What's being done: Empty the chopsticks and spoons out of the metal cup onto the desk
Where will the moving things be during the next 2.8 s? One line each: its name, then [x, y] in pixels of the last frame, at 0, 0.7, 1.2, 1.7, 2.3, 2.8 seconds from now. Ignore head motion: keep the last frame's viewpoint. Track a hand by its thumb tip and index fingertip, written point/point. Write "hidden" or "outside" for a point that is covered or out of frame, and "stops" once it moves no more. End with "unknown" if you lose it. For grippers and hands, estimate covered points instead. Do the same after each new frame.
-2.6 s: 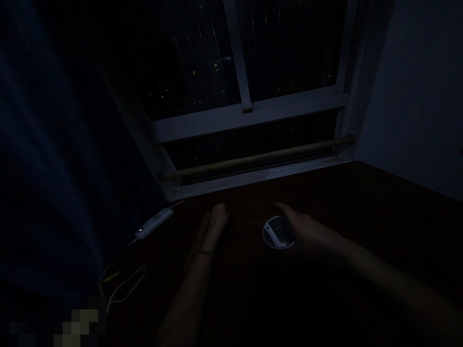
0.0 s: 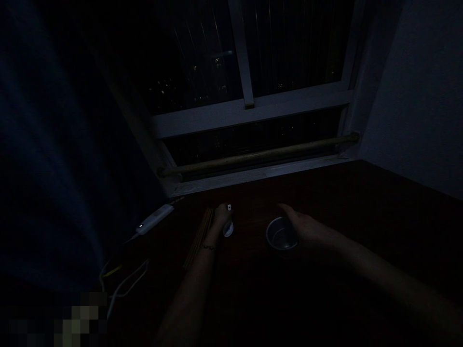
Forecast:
metal cup: [282, 235] [280, 228] [271, 225] [187, 201] [183, 214] [182, 214]
right hand: [286, 254]/[278, 205] [279, 244]/[278, 197] [277, 248]/[276, 191] [284, 249]/[273, 199] [286, 248]/[273, 202] [286, 248]/[272, 206]

